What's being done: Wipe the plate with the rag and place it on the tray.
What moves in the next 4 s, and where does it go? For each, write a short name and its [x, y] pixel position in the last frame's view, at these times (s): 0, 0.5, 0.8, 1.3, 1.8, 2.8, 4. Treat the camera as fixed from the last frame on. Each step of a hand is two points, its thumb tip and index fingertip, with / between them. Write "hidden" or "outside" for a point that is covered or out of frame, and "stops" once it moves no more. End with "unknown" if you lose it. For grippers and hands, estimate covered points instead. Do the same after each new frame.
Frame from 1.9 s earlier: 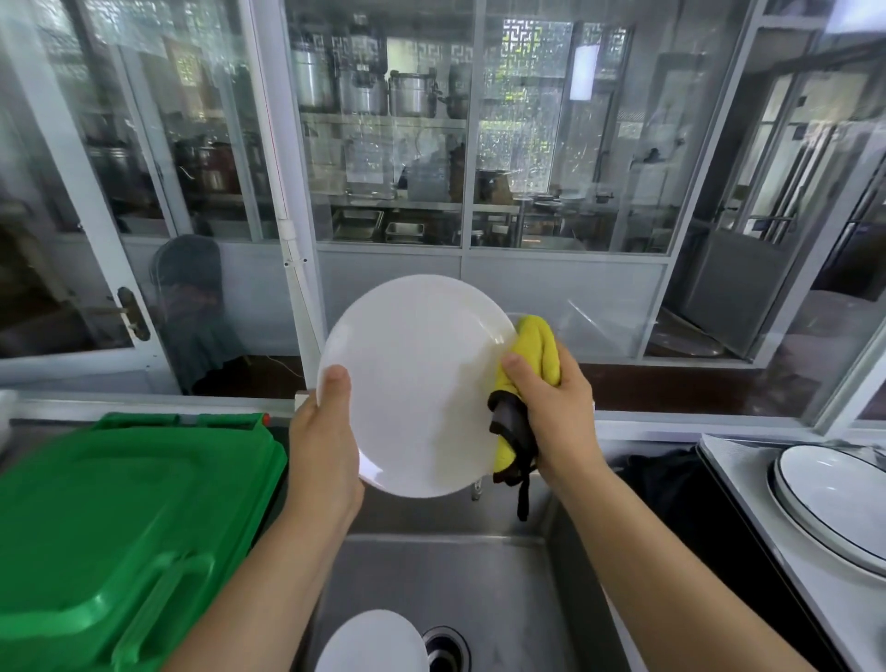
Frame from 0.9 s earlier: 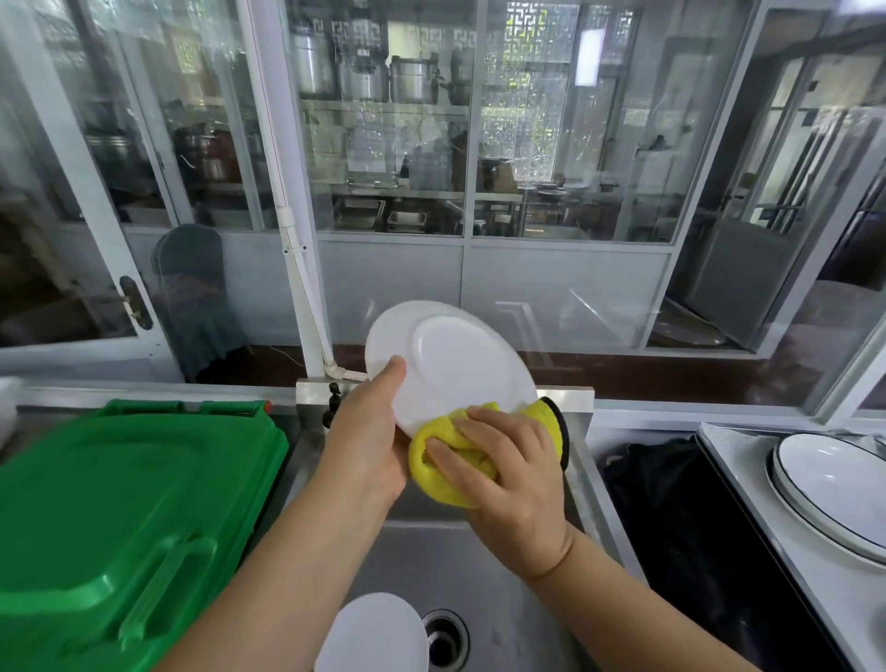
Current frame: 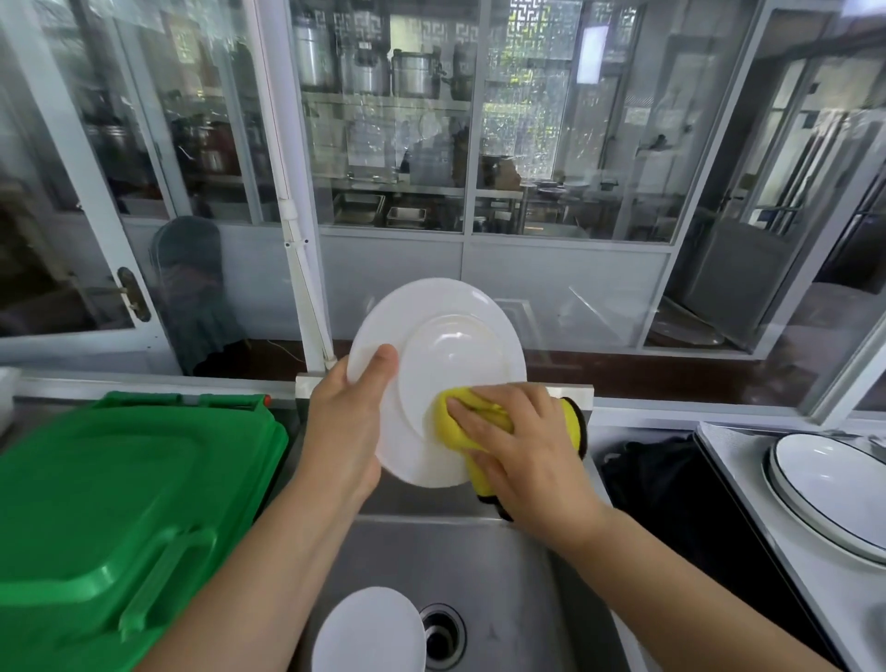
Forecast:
white plate: [438, 382] [450, 387] [443, 389] [446, 393] [426, 399] [457, 378] [440, 409]
yellow and black rag: [498, 432] [479, 406] [503, 384] [523, 367] [522, 393] [545, 386] [535, 391]
left hand: [385, 343]/[392, 341] [401, 342]/[406, 345] [404, 350]/[406, 345] [426, 365]/[422, 345] [409, 386]/[403, 341] [437, 372]/[431, 340] [398, 361]/[409, 352]
right hand: [477, 437]/[455, 401] [439, 409]/[428, 369] [498, 370]/[492, 326] [523, 315]/[516, 306] [482, 384]/[522, 326] [513, 358]/[551, 324] [495, 378]/[523, 317]

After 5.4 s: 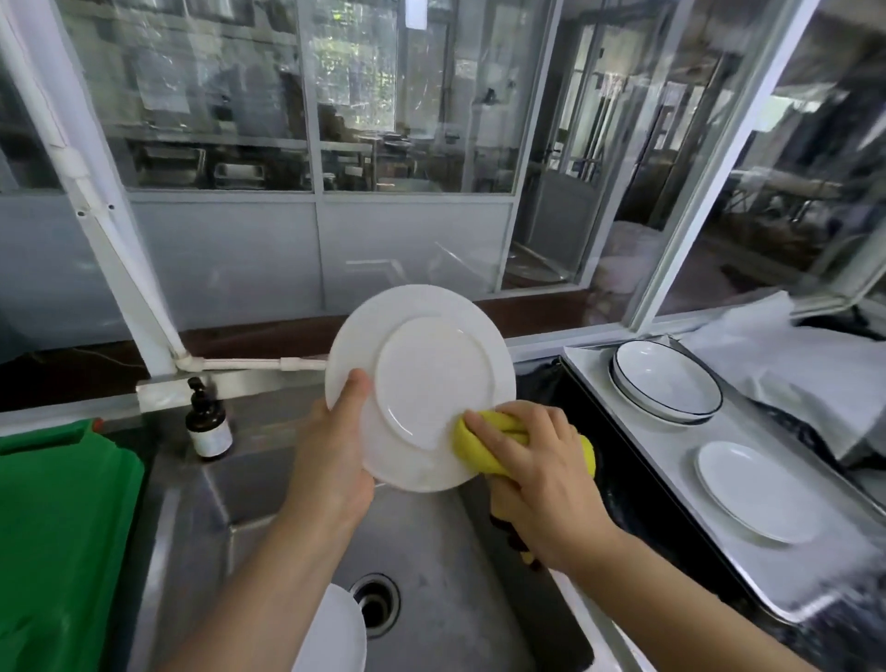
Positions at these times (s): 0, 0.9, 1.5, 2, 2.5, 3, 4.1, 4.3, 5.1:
white plate: [419, 388] [752, 429] [769, 472] [755, 484] [758, 488] [758, 488] hidden hidden hidden
white plate: [327, 636] [327, 636] [327, 636] [327, 636] [327, 636] [327, 636] [327, 636] [301, 648] [296, 636]
yellow and black rag: [509, 454] [857, 488] outside outside outside [737, 459] [391, 599] [390, 598] [408, 579]
left hand: [356, 369]/[366, 367] [767, 397]/[770, 397] [795, 502]/[812, 484] [814, 534]/[790, 517] [814, 547]/[795, 524] [631, 511]/[629, 494] outside outside [250, 663]/[250, 670]
right hand: [493, 478]/[468, 418] [846, 490]/[820, 447] outside outside outside [724, 453]/[718, 420] [384, 587]/[374, 549] [383, 585]/[375, 548] [397, 563]/[393, 530]

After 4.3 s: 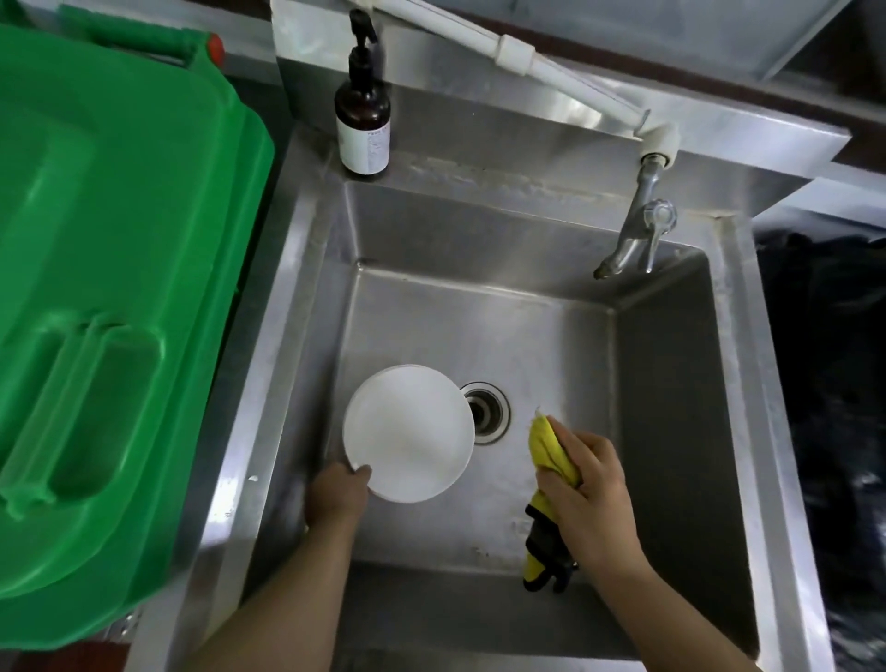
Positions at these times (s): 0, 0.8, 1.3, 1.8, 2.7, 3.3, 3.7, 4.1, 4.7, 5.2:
white plate: [408, 432] [407, 426] [436, 378] outside hidden hidden hidden hidden hidden hidden
yellow and black rag: [550, 489] [588, 489] [676, 484] outside hidden hidden hidden hidden hidden hidden
left hand: [366, 467]/[357, 480] [362, 437]/[359, 436] [383, 383]/[395, 427] unknown
right hand: [545, 468]/[548, 416] [580, 460]/[587, 412] [669, 455]/[671, 392] outside unknown

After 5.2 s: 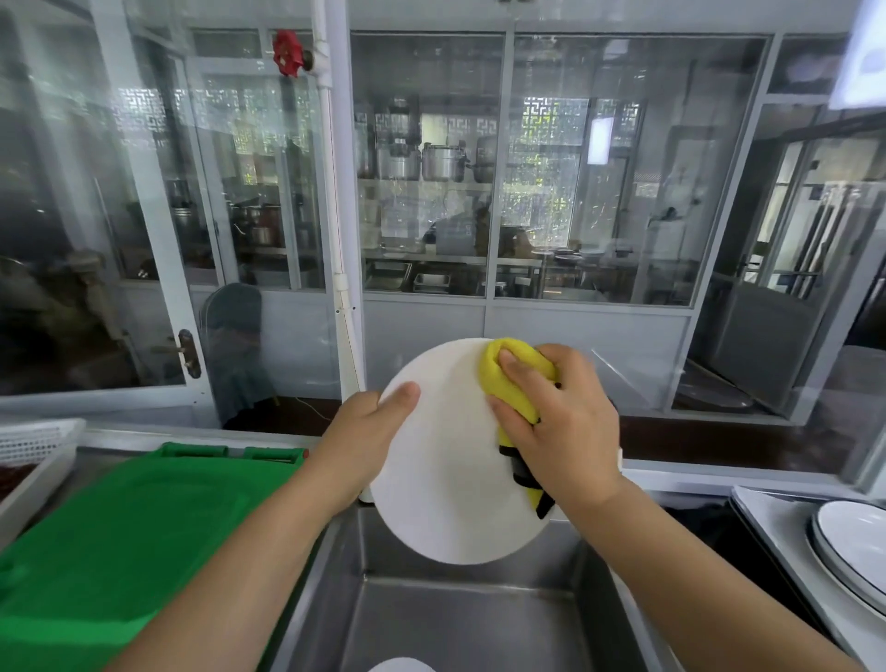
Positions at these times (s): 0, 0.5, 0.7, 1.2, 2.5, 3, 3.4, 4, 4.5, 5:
white plate: [465, 450] [449, 407] [454, 404] [444, 414] [432, 431] [450, 439] [438, 430] [448, 430] [442, 434] [456, 442]
yellow and black rag: [521, 409] [535, 427] [488, 466] [496, 492] [551, 427] [543, 451] [490, 484] [518, 443] [481, 471] [494, 437]
left hand: [415, 378]/[430, 414] [368, 365]/[403, 380] [369, 375]/[391, 379] [360, 382]/[383, 393] [362, 400]/[381, 410] [396, 416]/[371, 412] [413, 402]/[411, 402] [386, 401]/[392, 390] [385, 388]/[400, 391] [408, 393]/[422, 392]
right hand: [496, 389]/[507, 355] [505, 407]/[516, 373] [452, 451]/[460, 411] [457, 508]/[444, 465] [542, 390]/[542, 383] [523, 427]/[530, 429] [450, 474]/[453, 450] [470, 439]/[502, 385] [447, 490]/[435, 449] [457, 436]/[455, 393]

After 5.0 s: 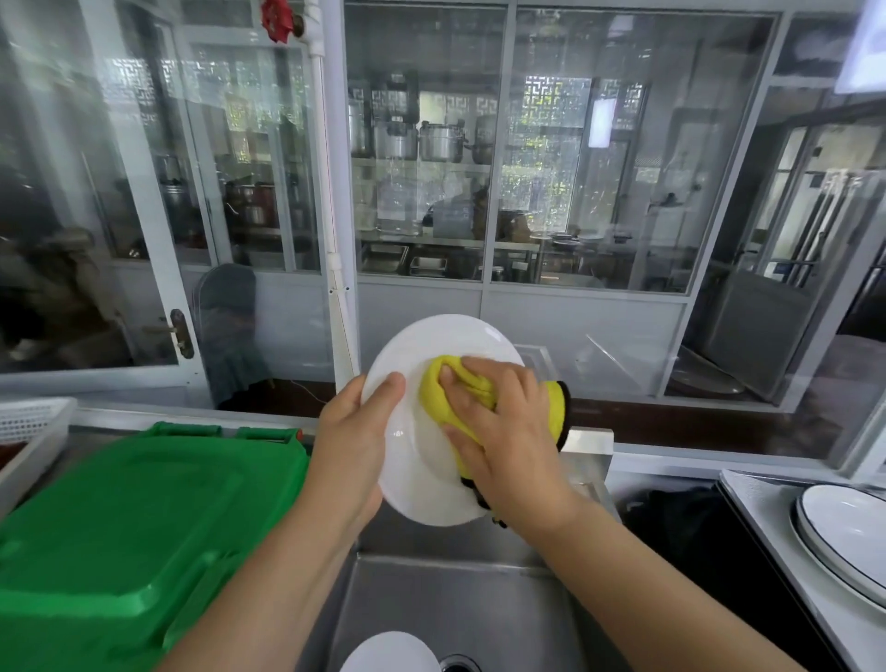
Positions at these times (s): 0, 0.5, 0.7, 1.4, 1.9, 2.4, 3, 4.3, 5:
white plate: [446, 420] [442, 427] [446, 442] [444, 382] [431, 456] [434, 417] [443, 456] [448, 480] [466, 441]
yellow and black rag: [485, 416] [507, 413] [488, 383] [523, 413] [504, 416] [525, 410] [525, 422] [491, 428] [558, 420]
left hand: [398, 370]/[412, 370] [397, 378]/[409, 376] [422, 384]/[435, 384] [419, 385]/[416, 354] [423, 402]/[431, 396] [420, 373]/[417, 362] [439, 420]/[438, 401] [474, 431]/[469, 424] [431, 406]/[440, 395]
right hand: [447, 414]/[446, 372] [479, 410]/[474, 373] [451, 378]/[448, 333] [499, 385]/[525, 352] [462, 424]/[479, 340] [486, 402]/[526, 343] [481, 429]/[504, 343] [464, 455]/[454, 367] [514, 404]/[552, 345]

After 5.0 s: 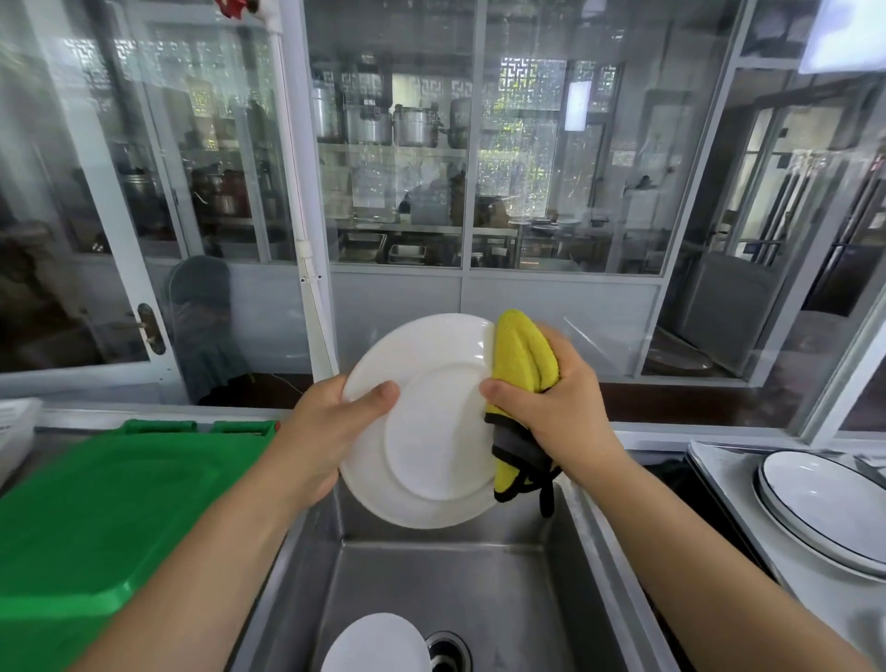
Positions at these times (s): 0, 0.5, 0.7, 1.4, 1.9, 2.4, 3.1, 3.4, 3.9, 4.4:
white plate: [432, 420] [415, 381] [429, 379] [509, 422] [502, 437] [573, 480] outside outside outside outside
yellow and black rag: [522, 396] [518, 421] [512, 440] [577, 424] [557, 466] [600, 495] outside outside outside outside
left hand: [395, 387]/[406, 376] [351, 344]/[360, 340] [368, 357]/[370, 346] [452, 401]/[464, 394] [450, 405]/[461, 404] [534, 442]/[545, 433] outside outside outside outside
right hand: [480, 382]/[515, 323] [502, 402]/[509, 345] [486, 451]/[492, 382] [556, 426]/[541, 375] [551, 495]/[513, 446] [586, 516]/[562, 466] outside outside outside outside

